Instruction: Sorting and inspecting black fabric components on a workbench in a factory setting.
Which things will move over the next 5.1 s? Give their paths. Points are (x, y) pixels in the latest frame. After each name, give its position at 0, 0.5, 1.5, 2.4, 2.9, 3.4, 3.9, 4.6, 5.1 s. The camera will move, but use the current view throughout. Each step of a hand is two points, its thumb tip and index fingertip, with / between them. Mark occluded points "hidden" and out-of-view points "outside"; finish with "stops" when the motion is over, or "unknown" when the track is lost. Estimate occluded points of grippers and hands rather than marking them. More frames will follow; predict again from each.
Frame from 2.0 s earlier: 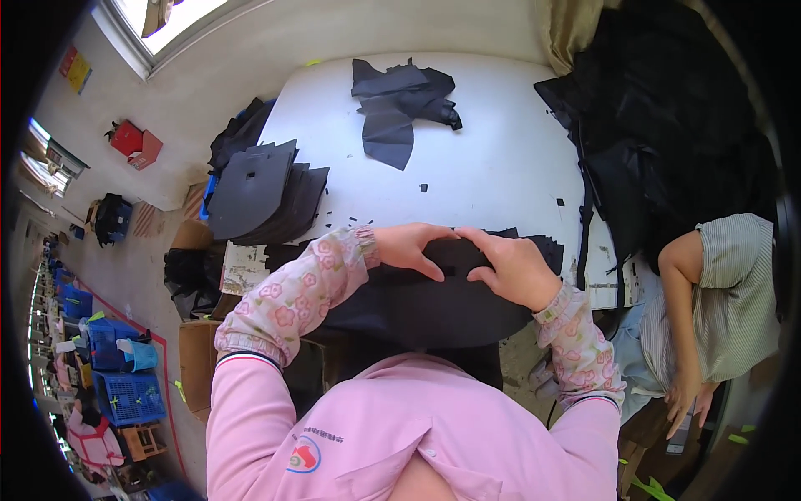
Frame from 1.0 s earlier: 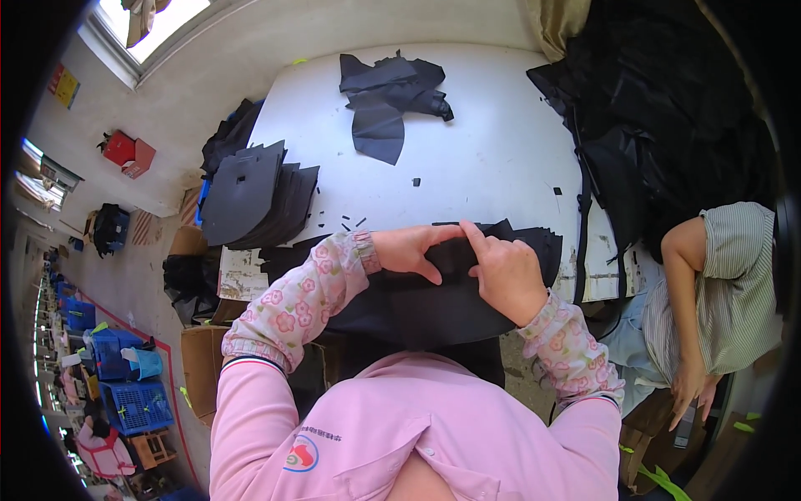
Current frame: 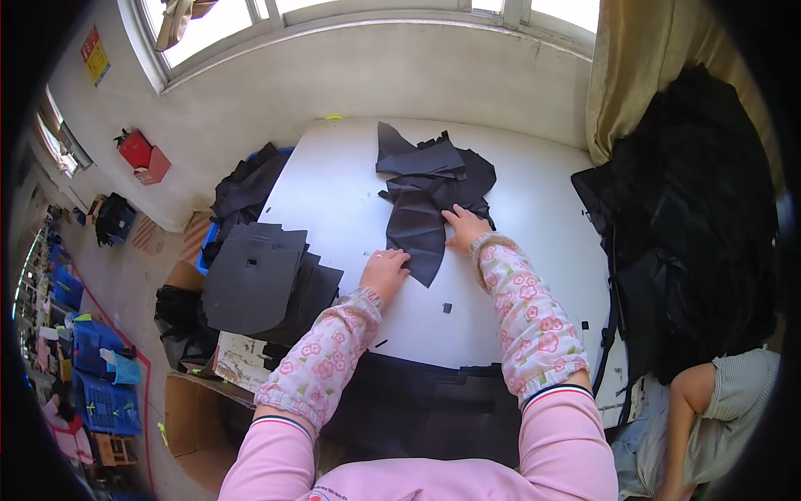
long black fabric piece with strap: (417, 233) (441, 247) (409, 433) (417, 447) (415, 433) (397, 474) stops
stiff black slotted panel: (252, 278) (252, 278) (252, 278) (252, 278) (252, 278) (252, 278) (248, 278) (403, 434) (389, 450)
left hand: (408, 274)/(409, 257) (404, 242)/(405, 235) (321, 320)/(323, 299) (307, 372)/(284, 367) (277, 362)/(275, 353) (368, 410)/(364, 385) (256, 313)/(250, 288) (361, 467)/(370, 427) (382, 409)/(375, 408)
right hand: (451, 246)/(447, 213) (456, 278)/(428, 218) unknown

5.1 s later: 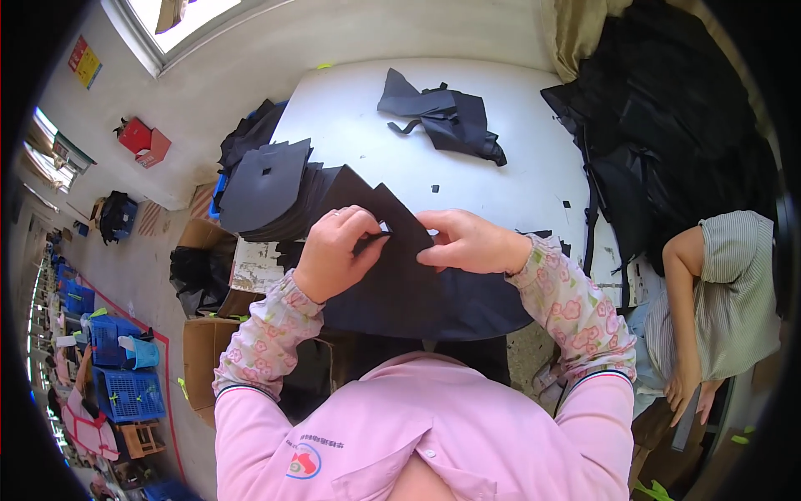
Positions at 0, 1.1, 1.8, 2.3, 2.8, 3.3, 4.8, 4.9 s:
stiff black slotted panel: (386, 257) (482, 286) (494, 279) (485, 254) stops
long black fabric piece with strap: (413, 98) (413, 98) (413, 98) (413, 98) (414, 106) (398, 108) (365, 239) (381, 273)
crumpled black fabric piece with strap: (469, 139) (469, 139) (469, 139) (460, 135) (456, 171) stops
left hand: (379, 241)/(372, 233) (462, 272)/(484, 243) (472, 270)/(490, 229) (444, 281)/(452, 263) (420, 241)/(424, 230) (403, 150)/(380, 116) (280, 209)/(281, 194) (270, 239)/(278, 222)
right hand: (420, 262)/(405, 239) (490, 268)/(476, 226) (507, 248)/(501, 218) (463, 171)/(464, 160) (445, 141)/(449, 118) (408, 113)/(400, 96) (475, 317)/(482, 295) (498, 366)/(493, 343)

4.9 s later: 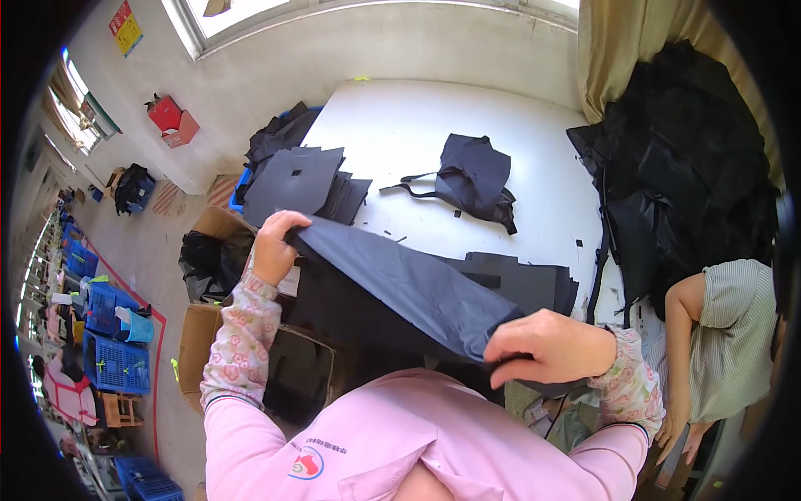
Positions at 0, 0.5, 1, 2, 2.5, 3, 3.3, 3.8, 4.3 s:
long black fabric piece with strap: (407, 286) (417, 328) (430, 300) (417, 298) stops
stiff black slotted panel: (294, 184) (294, 184) (294, 184) (289, 188) (308, 167) (409, 266) (414, 278) (481, 302) (492, 311)
left hand: (291, 240)/(302, 225) (312, 283)/(310, 274) (325, 265)/(325, 255) (301, 228)/(292, 200) (283, 202)/(284, 190) (372, 289)/(385, 252) (404, 259)/(405, 249) (284, 227)/(281, 233) (423, 259)/(425, 235)
right hand: (500, 385)/(498, 363) (537, 306)/(536, 294) (484, 342)/(477, 295) (410, 273)/(409, 269) (412, 243)/(415, 239) (414, 237)/(415, 234) (428, 258)/(419, 262) (499, 277)/(491, 250) (509, 294)/(505, 259)

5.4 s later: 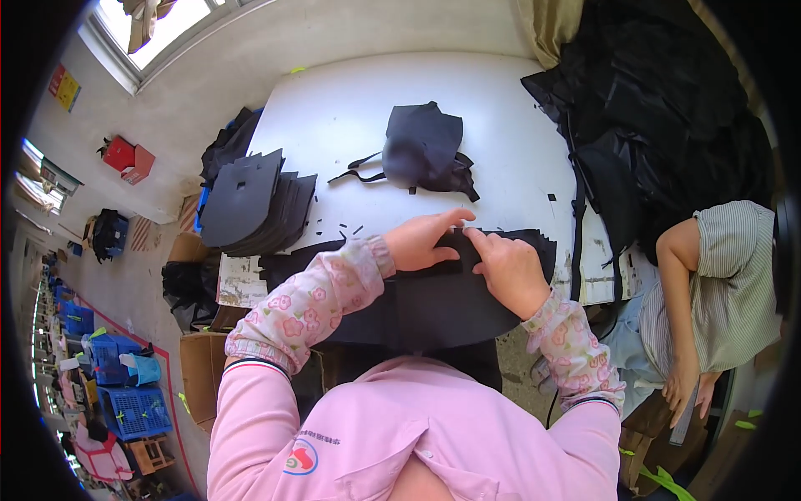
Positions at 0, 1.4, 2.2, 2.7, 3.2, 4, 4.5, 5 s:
long black fabric piece with strap: (423, 135) (417, 146) (365, 166) (366, 150) (340, 133) (385, 157) (384, 339) (396, 295)
left hand: (453, 267)/(472, 229) (410, 176)/(398, 164) (331, 137)/(338, 132) (306, 130)/(322, 125) (283, 155)/(324, 99) (258, 247)/(260, 243) (270, 314)/(263, 308) (319, 273)/(309, 267)
right hand: (481, 266)/(472, 234) (432, 106)/(433, 105) (405, 160)/(371, 137) (370, 87)/(339, 65) (307, 65)/(271, 42) (667, 73)/(646, 39) (537, 275)/(534, 271) (487, 280)/(488, 251)

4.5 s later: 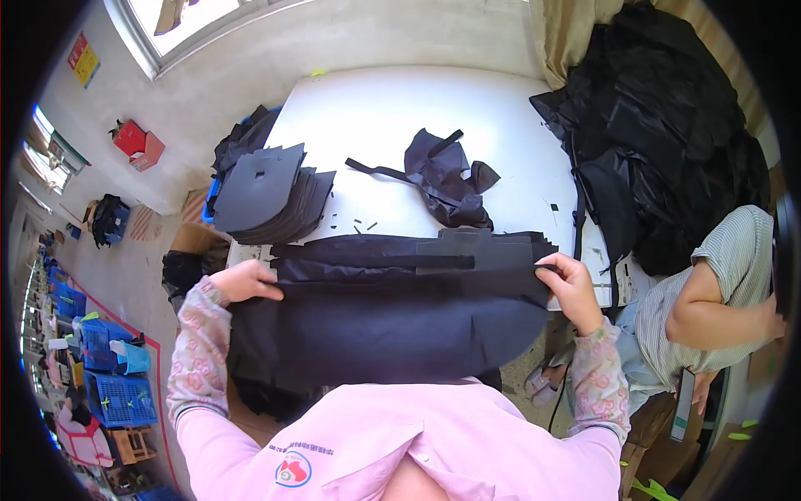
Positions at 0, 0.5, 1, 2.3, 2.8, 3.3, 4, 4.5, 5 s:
long black fabric piece with strap: (394, 328) (406, 288) (400, 287) (380, 286) stops
stiff black slotted panel: (258, 188) (258, 188) (258, 188) (253, 168) (333, 215) (380, 266) (436, 286) (463, 291) (448, 297)
left hand: (279, 300)/(272, 295) (329, 265)/(319, 260) (268, 265)/(261, 265) (236, 210)/(235, 194) (300, 268)/(307, 239) (365, 243)/(358, 230) (254, 224)/(255, 228) (247, 244)/(236, 234) (422, 283)/(426, 264)
right hand: (540, 272)/(538, 268) (494, 276)/(495, 248) (460, 324)/(448, 273) (375, 220)/(376, 216) (386, 204)/(388, 204) (382, 234)/(368, 230) (462, 244)/(443, 219) (489, 251)/(476, 229) (467, 266)/(465, 235)

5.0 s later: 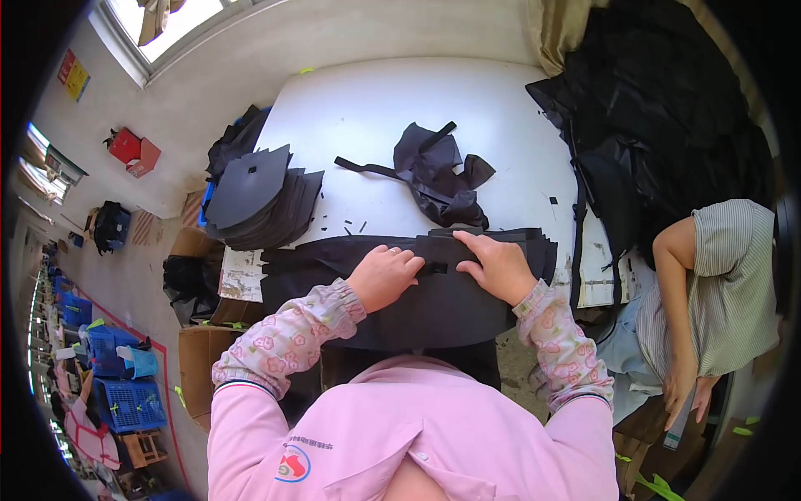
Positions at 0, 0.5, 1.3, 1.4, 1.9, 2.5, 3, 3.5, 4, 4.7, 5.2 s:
long black fabric piece with strap: (350, 269) (350, 269) (369, 318) (368, 320) (366, 319) (369, 324) (350, 269) (354, 265) (354, 267) (370, 308) (373, 311)
stiff black slotted panel: (444, 298) (445, 297) (444, 318) (444, 320) (452, 318) (450, 331) (458, 295) (461, 297) (460, 298) (466, 291) (459, 293)
left hand: (416, 285)/(421, 265) (412, 263)/(398, 284) (424, 291)/(426, 262) (423, 292)/(424, 264) (422, 298)/(427, 283) (421, 302)/(425, 286) (438, 272)/(426, 249) (426, 276)/(428, 265) (428, 275)/(429, 267) (431, 270)/(425, 254) (460, 270)/(472, 251)
right hand: (462, 267)/(460, 235) (468, 270)/(467, 239) (489, 280)/(482, 261) (490, 282)/(484, 264) (492, 280)/(497, 274) (497, 266)/(507, 263) (518, 253)/(525, 253) (519, 244)/(530, 240) (496, 268)/(508, 245) (505, 265)/(517, 252) (506, 261)/(517, 253)

